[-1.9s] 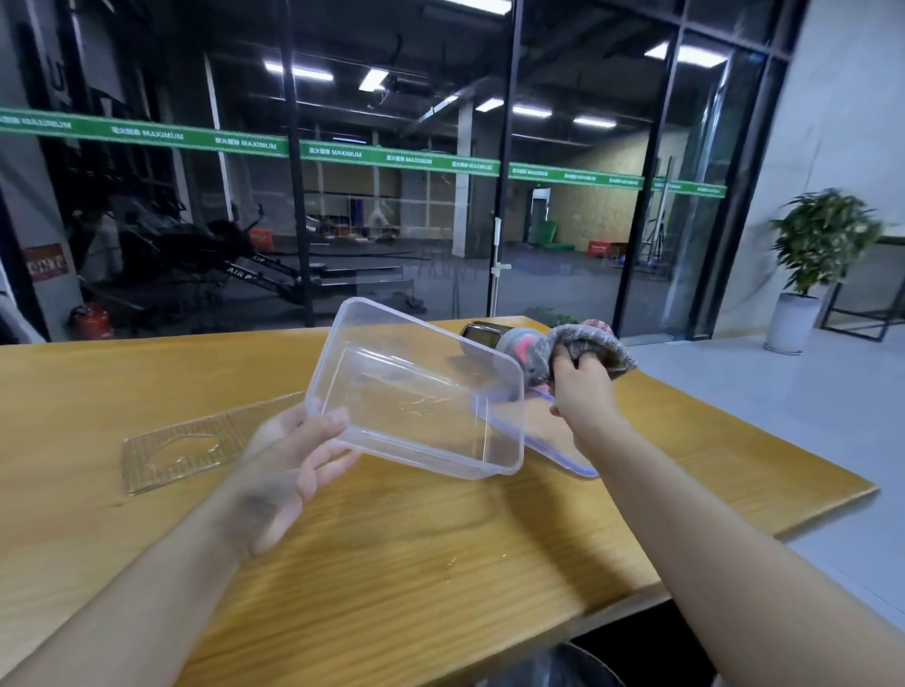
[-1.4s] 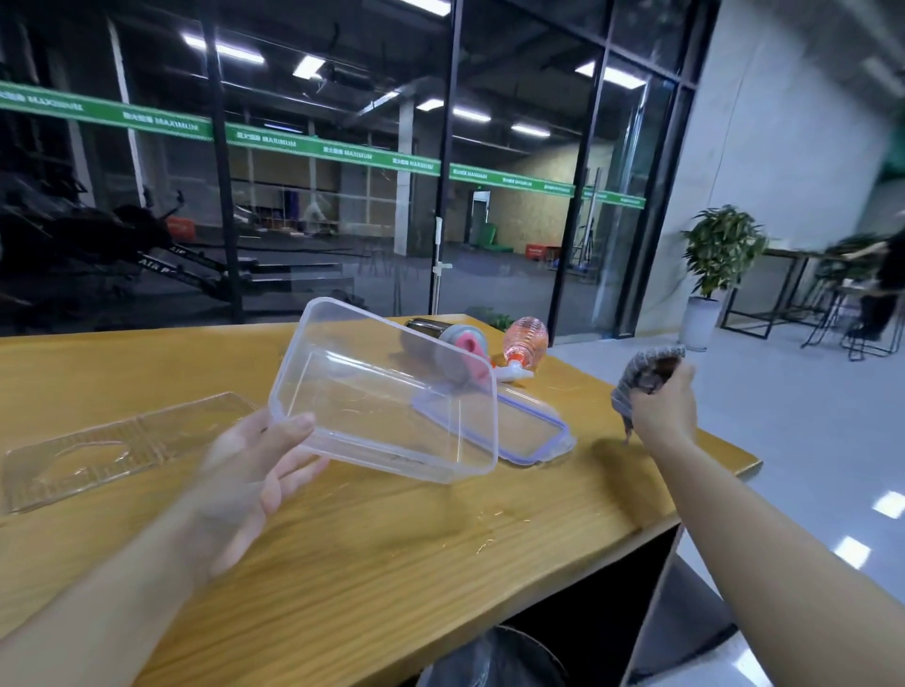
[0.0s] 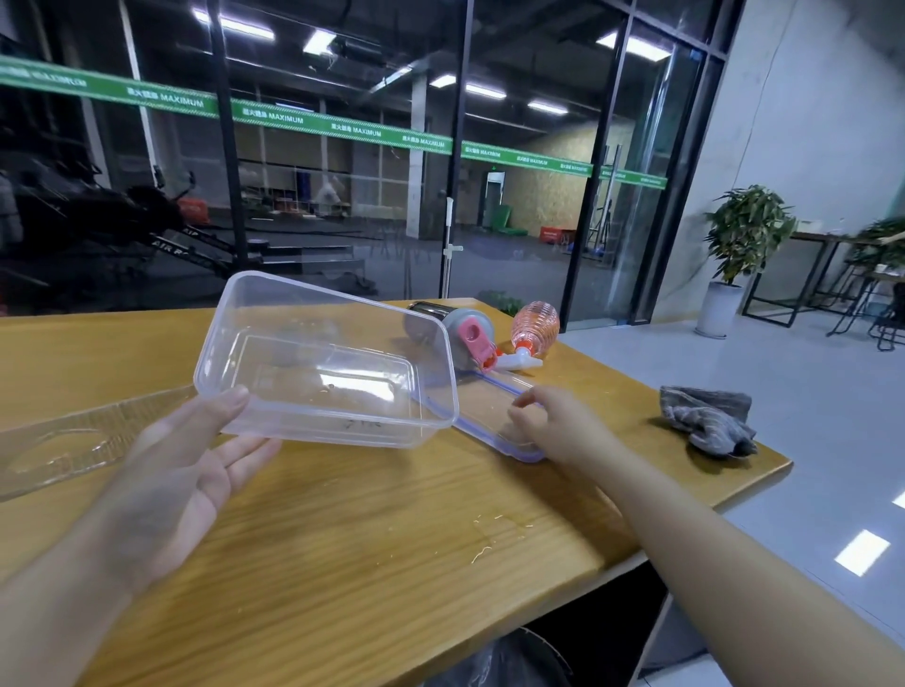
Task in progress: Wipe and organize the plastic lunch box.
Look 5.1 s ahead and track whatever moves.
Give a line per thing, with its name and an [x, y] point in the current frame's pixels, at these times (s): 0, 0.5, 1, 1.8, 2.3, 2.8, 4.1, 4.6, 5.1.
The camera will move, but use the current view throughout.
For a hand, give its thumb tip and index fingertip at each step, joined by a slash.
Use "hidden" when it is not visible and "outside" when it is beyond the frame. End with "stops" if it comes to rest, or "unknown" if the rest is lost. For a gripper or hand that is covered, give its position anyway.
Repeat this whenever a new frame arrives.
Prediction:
clear plastic lunch box: [328, 364] [296, 348] [293, 344] [261, 342] [237, 337] [212, 332] outside outside outside
blue-rimmed lunch box lid: [495, 414] [497, 405] [506, 402] [475, 402] stops
shaker bottle with pink cap: [450, 333] [450, 333] [450, 333] [450, 333] [422, 316] [425, 294] outside outside outside
left hand: [243, 393]/[255, 376] [211, 379]/[221, 360] [205, 375]/[212, 355] [178, 371]/[183, 359] unknown
right hand: [511, 404]/[511, 403] [476, 430]/[475, 426] [508, 424]/[492, 399] [468, 378]/[462, 366] [451, 347]/[477, 327] [457, 316]/[473, 300] [37, 209]/[68, 227] outside outside

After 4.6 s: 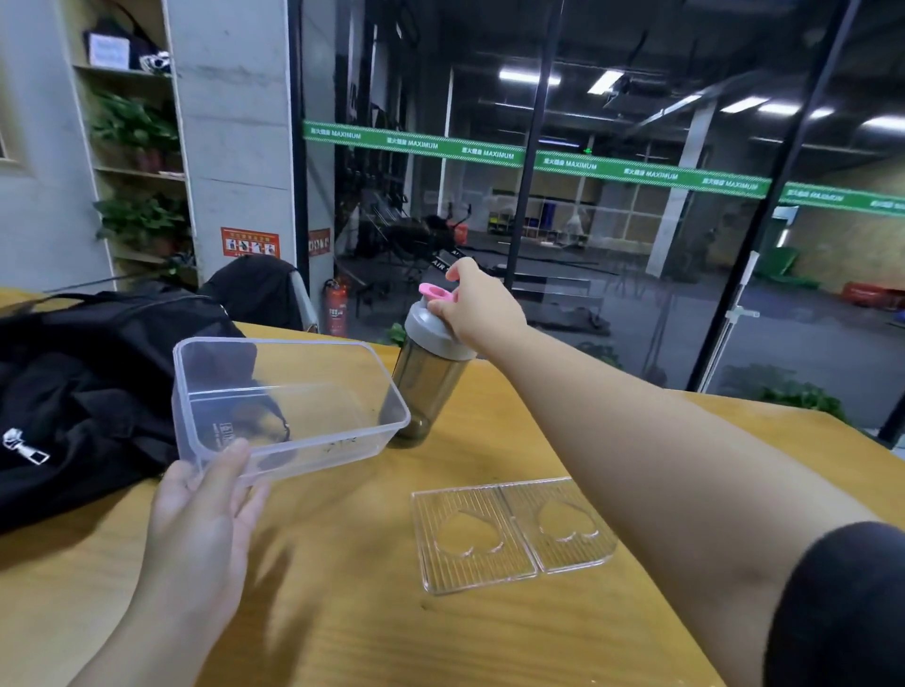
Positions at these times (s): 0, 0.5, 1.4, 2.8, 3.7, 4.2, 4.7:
clear plastic lunch box: [287, 407] [257, 404] [234, 407] [493, 540] outside outside outside
shaker bottle with pink cap: [428, 368] [404, 369] [373, 345] [349, 353] stops
left hand: [238, 440]/[233, 434] [213, 436]/[214, 430] [183, 440]/[187, 446] [377, 486]/[394, 472] outside unknown
right hand: [432, 295]/[449, 289] [380, 319]/[404, 280] [357, 406]/[391, 390] [610, 469]/[585, 458] outside unknown

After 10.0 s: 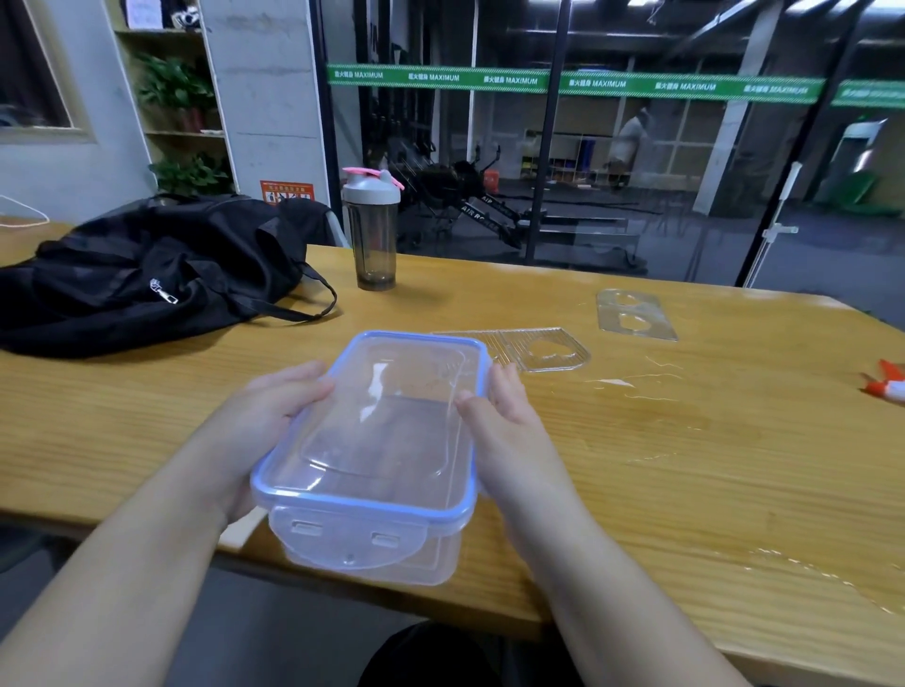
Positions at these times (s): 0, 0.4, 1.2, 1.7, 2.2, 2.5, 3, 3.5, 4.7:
clear plastic lunch box: [379, 467] [386, 466] [386, 459] [386, 454] [387, 451] [391, 454] [391, 449] [394, 454] [364, 489]
blue-rimmed lunch box lid: [382, 428] [391, 421] [388, 413] [390, 409] [387, 406] [395, 404] [395, 404] [396, 406] [363, 452]
left hand: [335, 387]/[353, 363] [337, 436]/[359, 360] [330, 442]/[347, 368] [356, 365]/[367, 370] [351, 364]/[361, 332] [345, 484]/[372, 396] [337, 539]/[359, 421] [324, 478]/[363, 422] [407, 325]/[417, 338]
right hand: [450, 395]/[444, 339] [451, 430]/[478, 360] [448, 444]/[473, 363] [427, 377]/[426, 365] [424, 391]/[435, 351] [374, 517]/[382, 391] [370, 535]/[383, 416] [397, 481]/[392, 411] [425, 337]/[433, 356]

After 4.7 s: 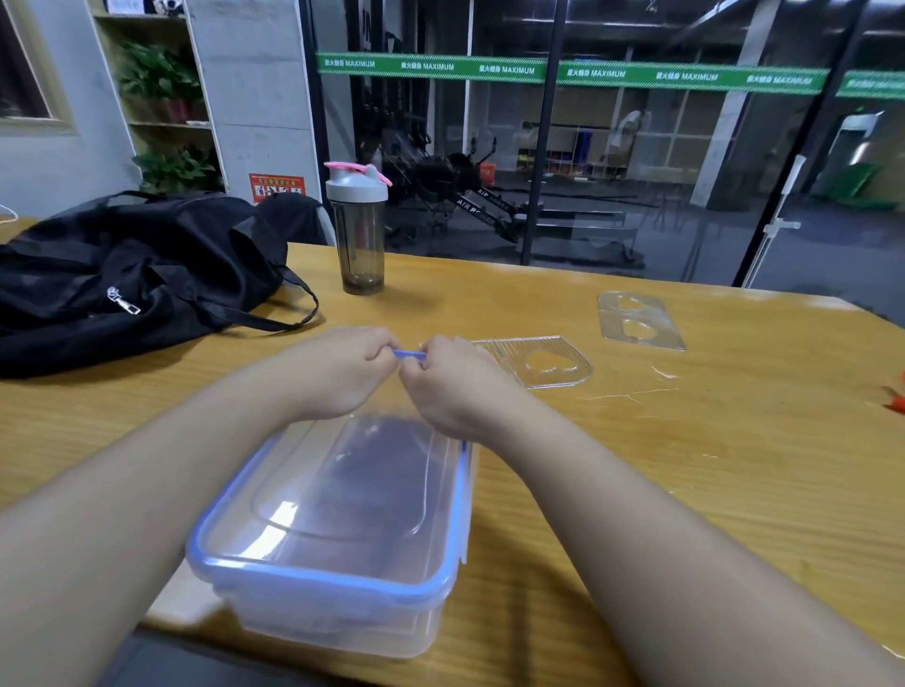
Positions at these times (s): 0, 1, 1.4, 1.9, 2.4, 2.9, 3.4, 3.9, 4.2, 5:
clear plastic lunch box: [346, 517] [353, 485] [357, 482] [341, 473] [256, 379] [236, 330] [238, 345] stops
blue-rimmed lunch box lid: [346, 475] [352, 440] [361, 439] [339, 426] [249, 344] [234, 301] [237, 312] stops
left hand: [389, 343]/[402, 355] [338, 415]/[374, 402] [372, 417]/[409, 411] [459, 518]/[450, 502] [316, 370]/[330, 369] [252, 350]/[277, 313] [463, 337]/[427, 290] [509, 341]/[505, 314] [512, 346]/[515, 323] [514, 339]/[513, 315]
right hand: [409, 358]/[419, 378] [435, 427]/[461, 349] [434, 420]/[454, 346] [449, 393]/[429, 357] [420, 394]/[400, 375] [456, 382]/[436, 377] [564, 351]/[546, 348] [614, 340]/[613, 325] [627, 340]/[642, 320] [633, 338]/[629, 319]

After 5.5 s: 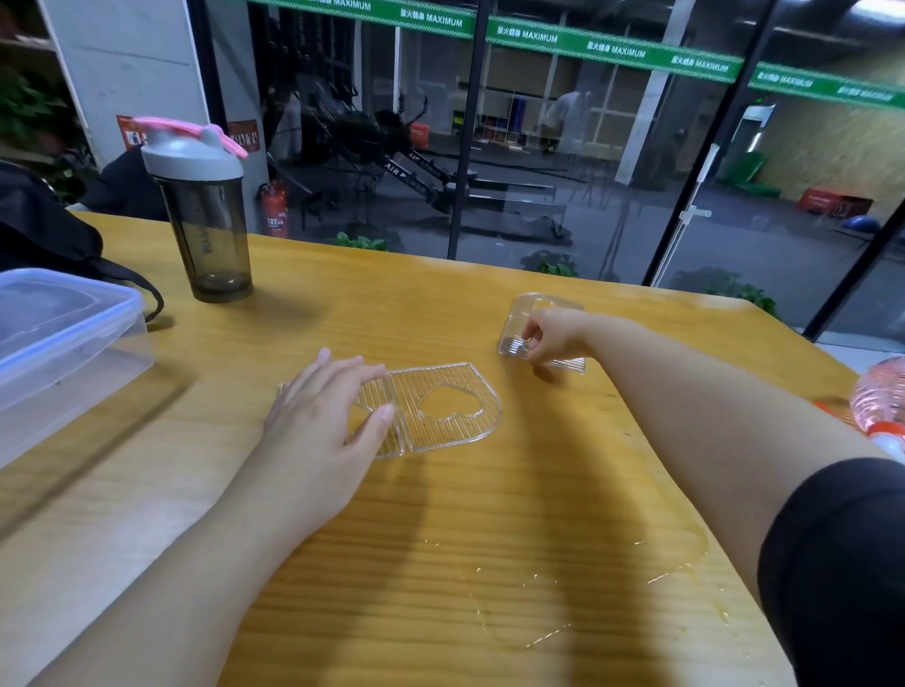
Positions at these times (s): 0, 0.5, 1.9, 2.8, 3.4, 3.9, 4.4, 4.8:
clear ribbed divider with heart cutouts: [399, 411] [399, 411] [399, 411] [387, 416] [420, 331] [435, 277] [411, 256] [315, 284]
clear ribbed divider with heart cutouts: [543, 331] [542, 331] [377, 311] [277, 316] [258, 308] [241, 299] [255, 303] [285, 343]
left hand: [387, 399]/[387, 357] [389, 402]/[389, 358] [292, 349]/[248, 308] [188, 341]/[175, 320] [201, 341]/[179, 300] [207, 361]/[162, 275] [236, 353]/[191, 274] [322, 345]/[285, 285]
right hand: [531, 360]/[525, 341] [524, 361]/[539, 358] [504, 254]/[474, 307] [473, 395]/[498, 396] [506, 311]/[505, 290] [460, 261]/[472, 250] [481, 227]/[459, 235] [315, 312]/[321, 293]

